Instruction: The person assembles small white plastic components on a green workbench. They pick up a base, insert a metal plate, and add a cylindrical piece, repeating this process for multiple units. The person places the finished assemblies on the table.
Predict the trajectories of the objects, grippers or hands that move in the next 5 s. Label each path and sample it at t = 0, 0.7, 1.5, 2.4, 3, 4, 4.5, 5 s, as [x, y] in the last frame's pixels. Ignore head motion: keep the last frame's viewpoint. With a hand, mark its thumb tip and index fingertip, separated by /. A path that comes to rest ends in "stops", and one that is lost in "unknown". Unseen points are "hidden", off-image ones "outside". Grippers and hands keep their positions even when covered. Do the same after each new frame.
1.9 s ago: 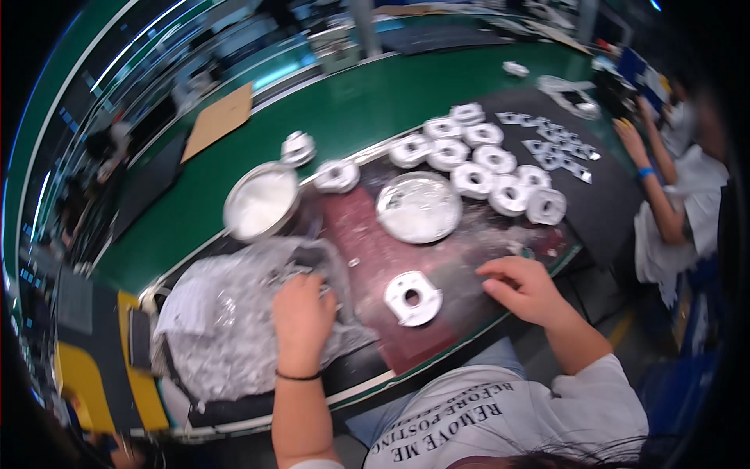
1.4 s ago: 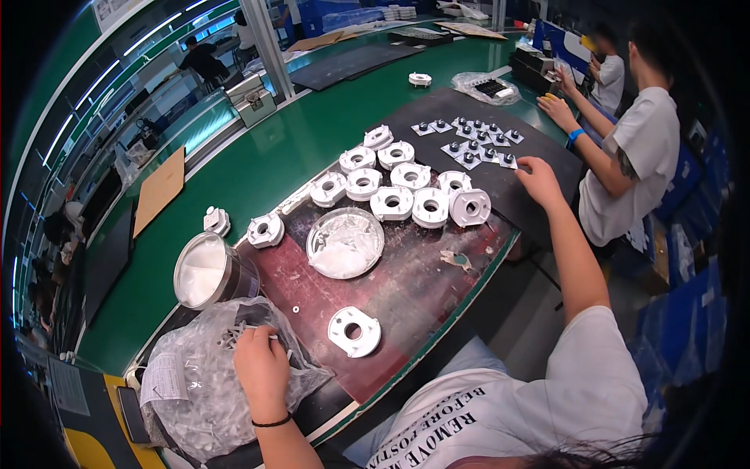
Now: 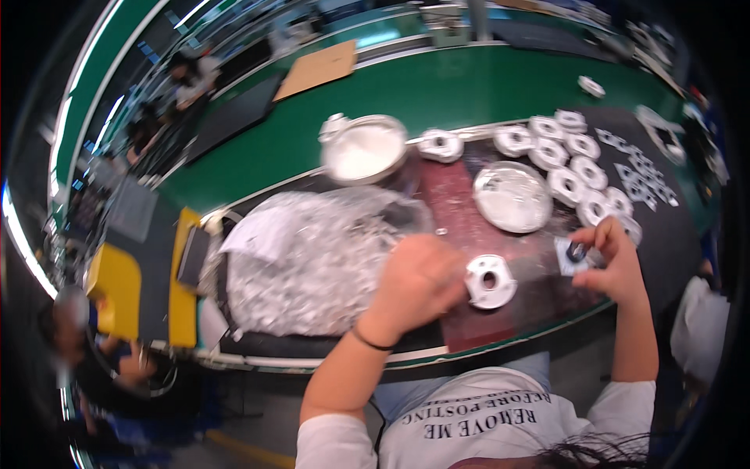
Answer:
white round plastic base: [592, 87] [592, 87] [592, 87] [592, 87] [592, 87] [500, 83] [477, 118] [486, 124]
square metal plate with black knob: [574, 253] [471, 248] [491, 279] stops
white plastic pin with round head: hidden hidden hidden hidden [444, 269] [475, 268] [474, 271] [461, 265]
left hand: [457, 273]/[458, 256] [465, 264]/[458, 266] [493, 312]/[477, 230] [408, 251]/[408, 241] [460, 271]/[447, 222] [476, 286]/[471, 257] [481, 290]/[469, 261] [469, 272]/[440, 219]
right hand: [575, 279]/[601, 242] [482, 270]/[480, 228] [513, 295]/[499, 275] [522, 308]/[516, 283] [473, 280]/[462, 262] [501, 97]/[500, 81] [485, 130]/[480, 118] [485, 267]/[472, 250]

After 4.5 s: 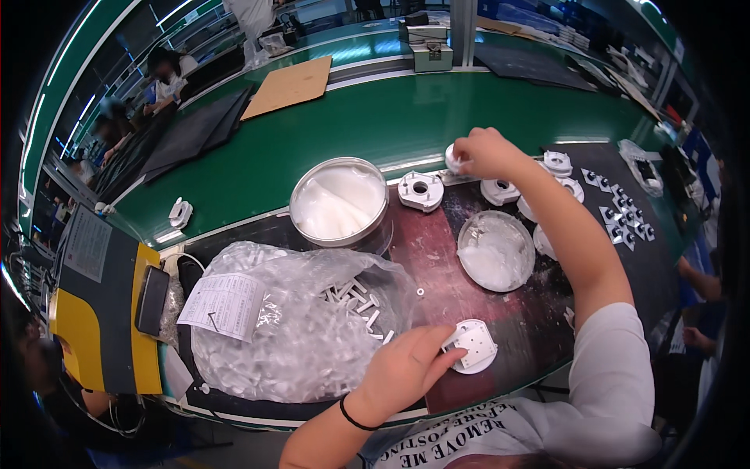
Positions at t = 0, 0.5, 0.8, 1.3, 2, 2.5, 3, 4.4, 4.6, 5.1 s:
white plastic pin with round head: [452, 339] [440, 339] [474, 330] [525, 269] [522, 273] [521, 272] [521, 274] [519, 274] [520, 278] [526, 287]
left hand: [459, 358]/[447, 329] [448, 345]/[417, 286] [460, 357]/[445, 300] [445, 342]/[437, 299] [441, 341]/[439, 300] [442, 342]/[442, 303] unknown
right hand: [463, 169]/[458, 155] [466, 340]/[454, 326] [492, 332]/[490, 316] [533, 275]/[534, 267] [528, 282]/[529, 274] [534, 280]/[530, 274] [531, 281]/[531, 274] [529, 282]/[530, 275] [530, 284]/[529, 277] [523, 303]/[514, 295]

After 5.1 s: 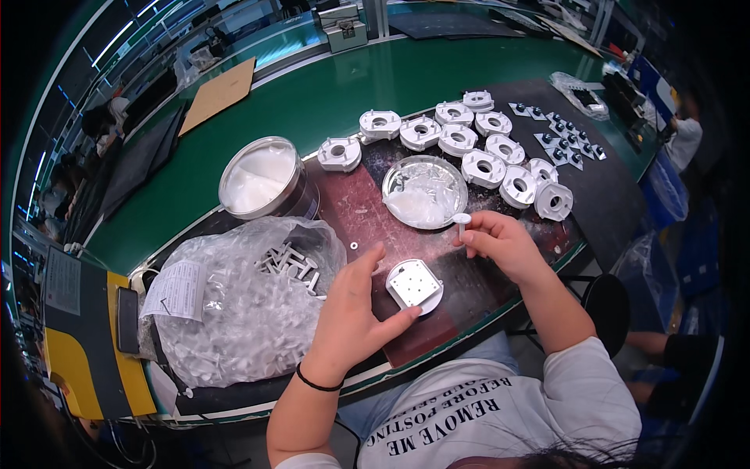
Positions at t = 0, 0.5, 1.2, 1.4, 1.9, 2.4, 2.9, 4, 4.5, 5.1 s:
white round plastic base: [415, 290] [411, 292] [409, 297] [408, 297] [406, 298] [404, 296] [395, 280] [311, 115] stops
white round plastic base: [380, 124] [380, 124] [380, 124] [380, 124] [380, 124] [380, 124] [380, 124] [376, 124] [388, 142] [427, 290]
square metal plate with black knob: [414, 284] [409, 289] [408, 293] [407, 294] [405, 295] [404, 293] [398, 275] [309, 107] stops
white plastic pin with round head: [462, 220] [397, 258] [396, 263] [396, 265] [399, 260] [388, 274] [384, 252] [310, 96] stops
left hand: [414, 310]/[378, 246] [419, 316]/[380, 236] [419, 320]/[367, 234] [418, 320]/[368, 234] [417, 319]/[369, 233] [419, 323]/[372, 234] [417, 311]/[345, 235] [412, 298]/[396, 246] [380, 281]/[374, 253] [331, 277]/[328, 254]
right hand: [461, 236]/[453, 232] [409, 270]/[402, 259] [411, 271]/[404, 258] [411, 271]/[404, 257] [411, 268]/[403, 259] [444, 263]/[434, 256] [426, 261]/[409, 239] [376, 142]/[374, 115] [397, 135]/[391, 117] [439, 281]/[436, 259]

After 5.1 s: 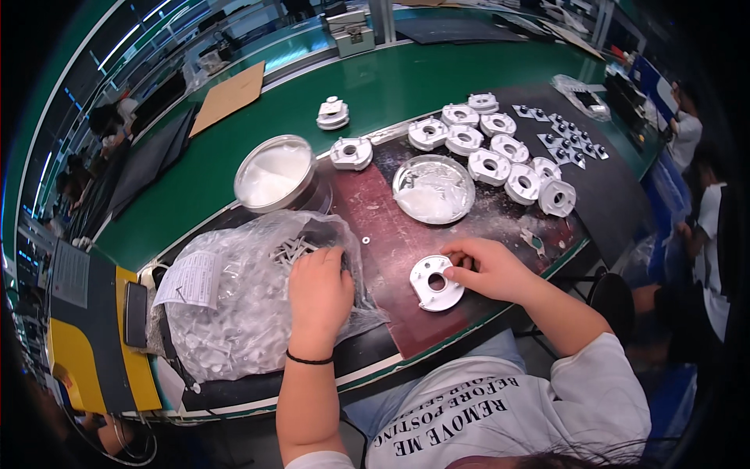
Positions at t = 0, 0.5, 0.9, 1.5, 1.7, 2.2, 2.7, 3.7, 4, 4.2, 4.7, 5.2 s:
square metal plate with black knob: [578, 159] [578, 159] [574, 160] [585, 167] [549, 186] [415, 270] [447, 260] [433, 282] [433, 282] [434, 279] stops
left hand: [343, 273]/[340, 250] [328, 271]/[335, 252] [325, 272]/[330, 252] [341, 265]/[329, 242] [358, 264]/[351, 246] [395, 279]/[419, 287] [401, 280]/[376, 235] [441, 312]/[409, 237] [435, 311]/[403, 235] [408, 294]/[389, 242] [326, 271]/[327, 261] [330, 254]/[302, 216]
right hand: [448, 275]/[444, 254] [580, 172]/[581, 162] [569, 168]/[577, 158] [578, 176]/[588, 170] [546, 204]/[556, 180] [432, 296]/[420, 249] [454, 288]/[437, 238] [456, 303]/[441, 285] [452, 305]/[441, 284] [460, 292]/[453, 277] [477, 271]/[472, 266] [458, 266]/[451, 254]

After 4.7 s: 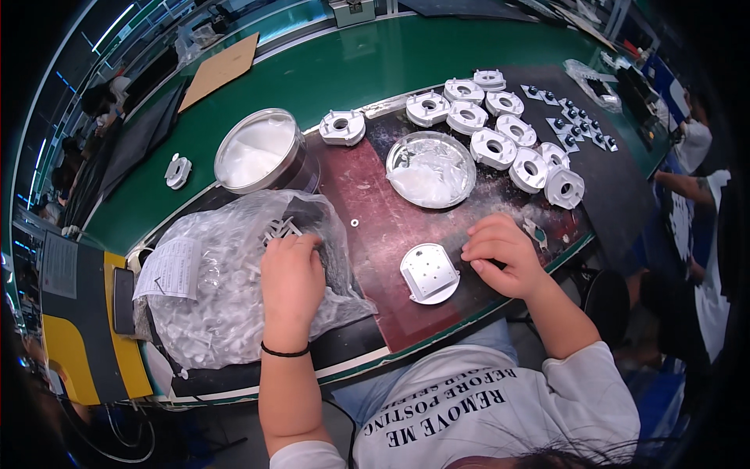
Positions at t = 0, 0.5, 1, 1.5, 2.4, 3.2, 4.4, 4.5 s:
white plastic pin with round head: hidden [325, 246] [402, 245] [480, 162] [482, 161] [428, 233] [423, 247] [423, 247]
left hand: [313, 254]/[314, 242] [312, 241]/[284, 197] [354, 268]/[320, 201] [378, 277]/[374, 231] [381, 281]/[385, 243] [434, 307]/[396, 219] stops
right hand: [474, 262]/[469, 257] [454, 258]/[447, 245] [415, 250]/[406, 234] [480, 188]/[479, 180] [482, 189]/[479, 178] [431, 250]/[426, 239] [467, 248]/[454, 233] [466, 249]/[454, 234]

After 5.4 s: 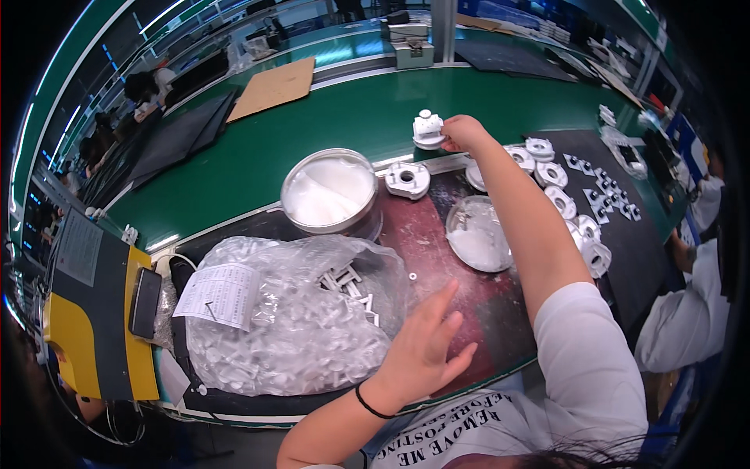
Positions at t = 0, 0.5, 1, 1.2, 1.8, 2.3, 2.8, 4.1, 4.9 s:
white round plastic base: [429, 134] [408, 151] stops
white round plastic base: [478, 175] [485, 174] [483, 191] [482, 302] [468, 323] [475, 343] [465, 328] [479, 333] [476, 332]
square metal plate with black knob: [428, 125] [408, 142] stops
square metal plate with black knob: [601, 213] [601, 213] [601, 213] [601, 213] [601, 213] [601, 213] [601, 213] [466, 329] [474, 329]
white plastic pin with round head: [425, 114] [408, 131] stops
left hand: [471, 345]/[465, 304] [473, 351]/[478, 307] [461, 337]/[452, 284] [470, 350]/[454, 284] [465, 349]/[463, 288] [468, 379]/[461, 292] [467, 359]/[455, 307] [459, 352]/[464, 344] [474, 361]/[464, 294]
right hand: [439, 129]/[439, 132] [471, 165]/[474, 142] [482, 205]/[472, 172] [504, 273]/[460, 269] [484, 316]/[451, 295] [477, 321]/[462, 309] [544, 292]/[537, 279] [479, 352]/[484, 322] [486, 351]/[478, 322]

